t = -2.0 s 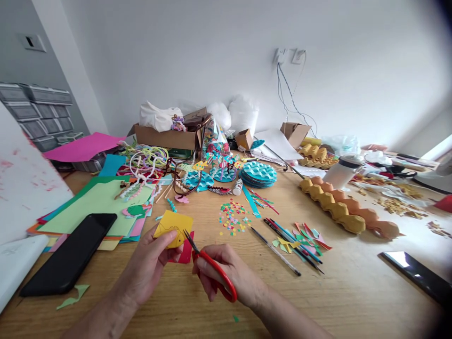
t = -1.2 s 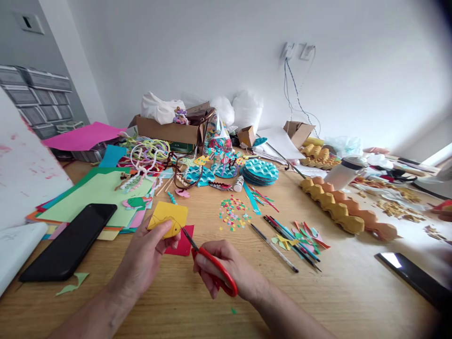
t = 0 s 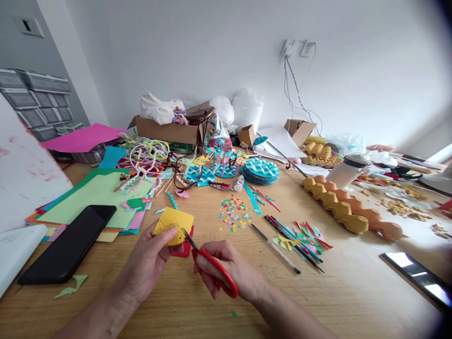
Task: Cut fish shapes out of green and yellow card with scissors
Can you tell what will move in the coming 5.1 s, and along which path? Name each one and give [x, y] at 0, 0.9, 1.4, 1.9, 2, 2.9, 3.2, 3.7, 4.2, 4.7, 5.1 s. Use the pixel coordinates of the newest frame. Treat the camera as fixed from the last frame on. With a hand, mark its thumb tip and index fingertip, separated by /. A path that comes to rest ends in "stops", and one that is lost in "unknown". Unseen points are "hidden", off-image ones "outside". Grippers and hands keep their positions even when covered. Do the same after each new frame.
left hand: [181, 227]/[181, 224] [179, 226]/[178, 223] [182, 230]/[181, 228] [185, 232]/[184, 231] [185, 232]/[184, 231] [184, 232]/[184, 230] [182, 232]/[183, 230] [181, 233]/[183, 231] [180, 232]/[183, 230] [183, 234]/[184, 235] [183, 234]/[185, 234]

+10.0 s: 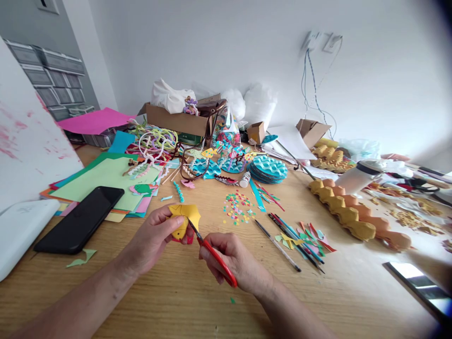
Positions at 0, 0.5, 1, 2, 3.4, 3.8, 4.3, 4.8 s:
right hand: [195, 248]/[208, 266] [196, 254]/[209, 265] [198, 247]/[206, 263] [197, 250]/[207, 264] [196, 252]/[209, 266] [196, 255]/[208, 269] [196, 258]/[209, 271] [195, 260]/[211, 273]

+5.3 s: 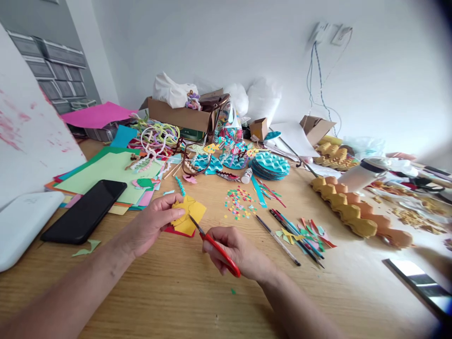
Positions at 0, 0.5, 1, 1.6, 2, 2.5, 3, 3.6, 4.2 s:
right hand: [199, 244]/[210, 257] [204, 234]/[202, 253] [207, 235]/[202, 256] [204, 235]/[200, 255] [201, 237]/[200, 254] [198, 237]/[201, 254] [195, 240]/[202, 254] stops

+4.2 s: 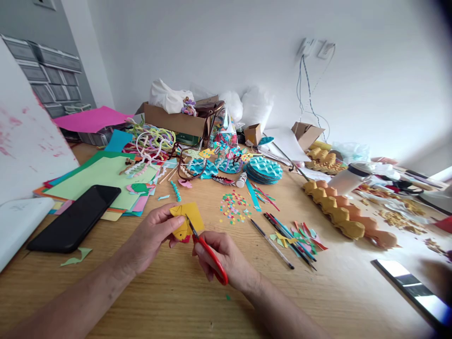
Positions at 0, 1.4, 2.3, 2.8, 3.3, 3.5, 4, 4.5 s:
left hand: [187, 217]/[189, 217] [187, 217]/[192, 214] [187, 217]/[188, 220] [187, 218]/[189, 219] [188, 215]/[184, 221] [187, 216]/[179, 223] [185, 215]/[180, 219] [188, 220]/[188, 224]
right hand: [191, 245]/[199, 260] [192, 242]/[198, 258] [193, 243]/[199, 260] [194, 242]/[198, 258] [195, 244]/[205, 259] [194, 245]/[206, 259] [198, 249]/[208, 261] unknown

